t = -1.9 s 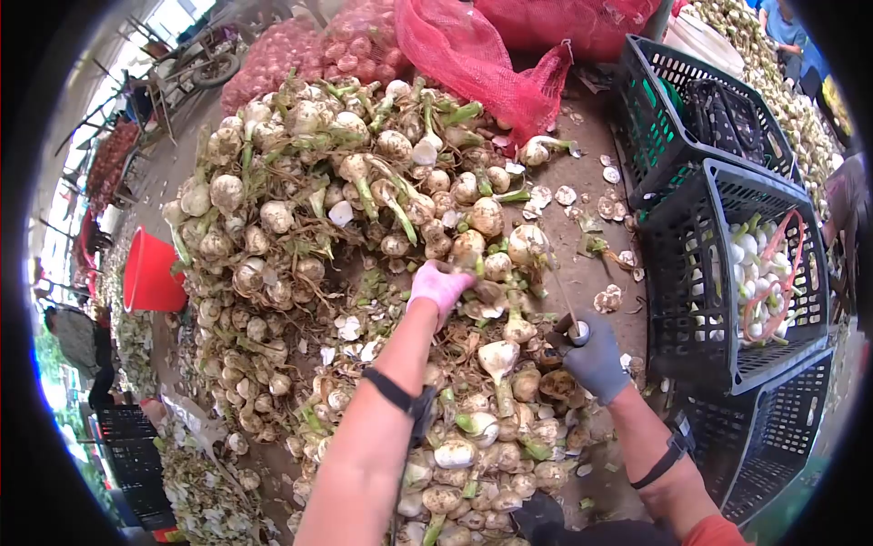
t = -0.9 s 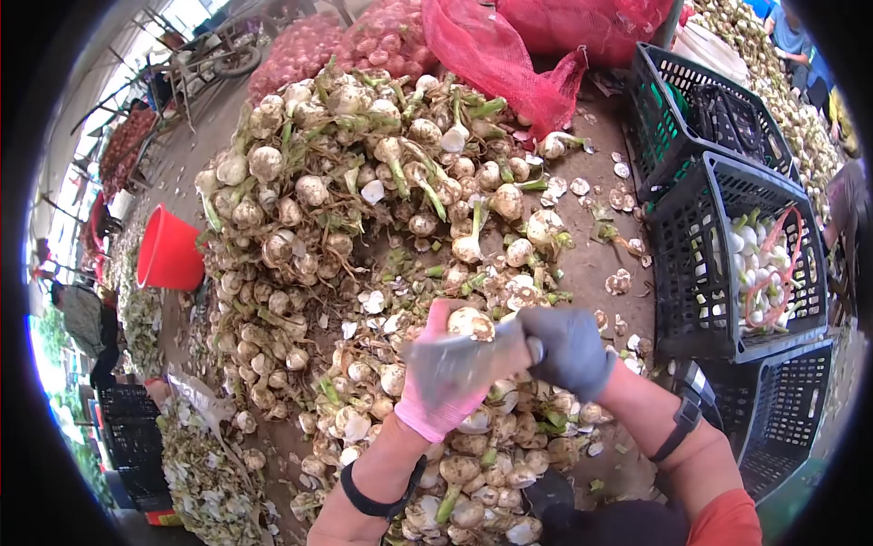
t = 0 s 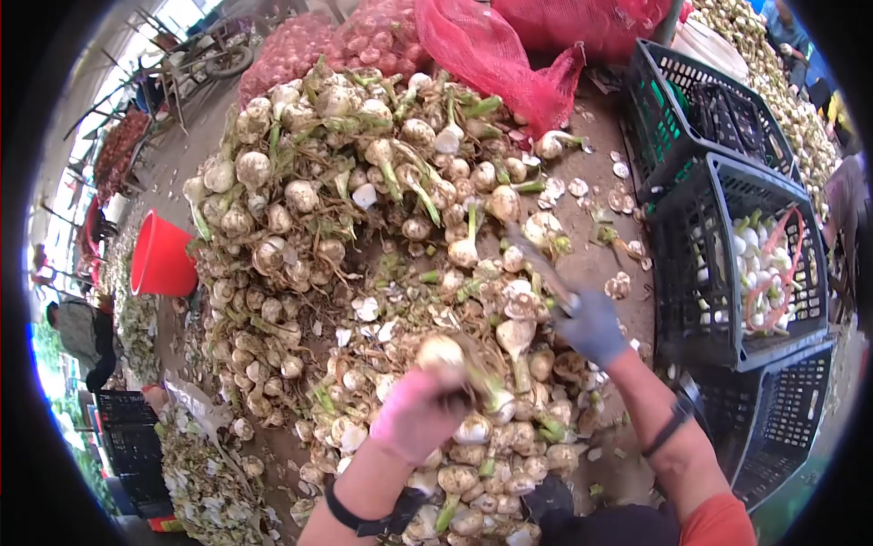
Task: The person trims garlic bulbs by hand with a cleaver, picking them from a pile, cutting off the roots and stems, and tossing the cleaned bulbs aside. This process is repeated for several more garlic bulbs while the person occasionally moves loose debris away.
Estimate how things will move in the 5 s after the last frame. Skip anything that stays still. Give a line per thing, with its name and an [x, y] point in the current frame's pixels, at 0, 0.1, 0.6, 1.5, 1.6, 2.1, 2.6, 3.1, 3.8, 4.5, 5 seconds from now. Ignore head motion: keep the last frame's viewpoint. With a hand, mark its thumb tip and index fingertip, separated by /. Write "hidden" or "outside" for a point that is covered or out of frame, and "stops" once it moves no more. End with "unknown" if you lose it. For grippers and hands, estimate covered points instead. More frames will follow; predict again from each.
steel cleaver: [542, 266] [557, 279] [572, 274] [462, 346] [425, 379] [433, 416] [592, 271] [579, 301] [484, 342] [421, 421] [555, 286]
garlic bulb: [441, 356] [473, 396] [437, 437] [437, 437] [437, 437] hidden hidden hidden hidden hidden hidden
garlic bulb: [462, 253] [462, 253] [475, 255] [413, 364] [421, 353] [436, 372] [504, 388] [513, 359] hidden hidden hidden
garlic bulb: [514, 257] [514, 257] [514, 257] [514, 257] [514, 257] [514, 257] [514, 257] [504, 282] [400, 350] [435, 367] [507, 363]
left hand: [463, 376]/[476, 349] [487, 410]/[496, 355] [486, 281]/[461, 249] [443, 389]/[406, 326] [448, 401]/[414, 331] [474, 402]/[440, 346] [511, 371]/[501, 316] [515, 296]/[502, 269] [437, 381]/[392, 328] [465, 400]/[436, 344] [464, 304]/[444, 273]
right hand: [548, 322]/[550, 307] [561, 315]/[565, 304] [565, 324]/[569, 307] [495, 383]/[497, 370] [487, 403]/[475, 376] [481, 401]/[480, 383] [579, 313]/[586, 307] [571, 340]/[574, 321] [522, 378]/[526, 367] [483, 403]/[482, 388] [556, 324]/[559, 306]

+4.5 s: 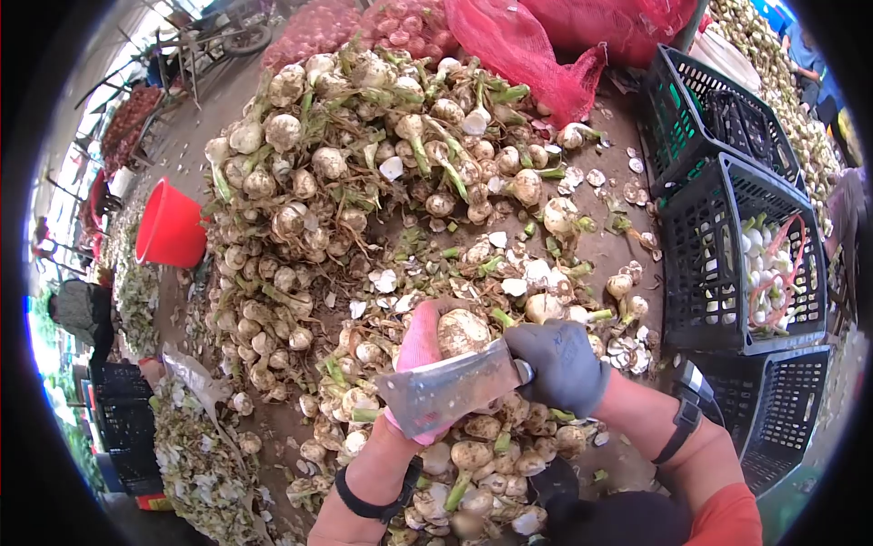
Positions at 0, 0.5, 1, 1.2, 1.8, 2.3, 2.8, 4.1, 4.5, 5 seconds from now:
steel cleaver: [447, 386] [576, 264] [571, 257] [531, 283] [513, 284] [520, 305] [456, 384] [514, 297] [475, 382] [541, 276]
garlic bulb: [462, 333] [526, 337] [526, 337] [526, 337] [526, 337] [526, 337] [526, 337] hidden hidden hidden
garlic bulb: hidden hidden [452, 255] [467, 286] [443, 346] [442, 318] [480, 330] [544, 365] hidden hidden
garlic bulb: [527, 187] [527, 187] [527, 187] [527, 187] [527, 187] [527, 187] [527, 187] [516, 253] [490, 323] [486, 339]
left hand: [497, 361]/[472, 303] [491, 274]/[470, 245] [447, 235]/[452, 230] [448, 253]/[471, 254] [468, 357]/[451, 320] [485, 347]/[440, 288] [516, 363]/[482, 295] [534, 307]/[512, 239] [529, 362]/[484, 295] [525, 359]/[483, 313]
right hand: [510, 369]/[511, 352] [576, 300]/[579, 284] [567, 307]/[569, 293] [549, 322]/[547, 298] [546, 334]/[540, 313] [557, 349]/[558, 336] [526, 385]/[525, 365] [575, 318]/[570, 293] [525, 384]/[540, 355] [568, 311]/[566, 294]

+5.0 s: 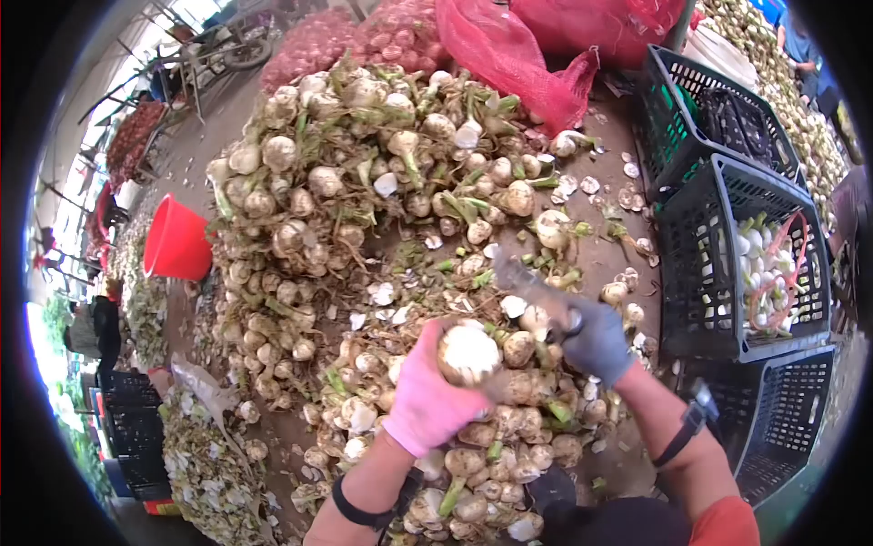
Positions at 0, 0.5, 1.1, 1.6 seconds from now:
steel cleaver: [529, 288] [485, 398] [530, 298] [452, 347]
garlic bulb: [468, 352] [440, 382] [408, 415] hidden
left hand: [505, 371]/[467, 326] [442, 316]/[449, 306] [442, 432]/[405, 381] outside/[305, 540]
right hand: [557, 322]/[554, 304] [521, 395]/[525, 377] [521, 346]/[529, 344] [466, 372]/[471, 356]

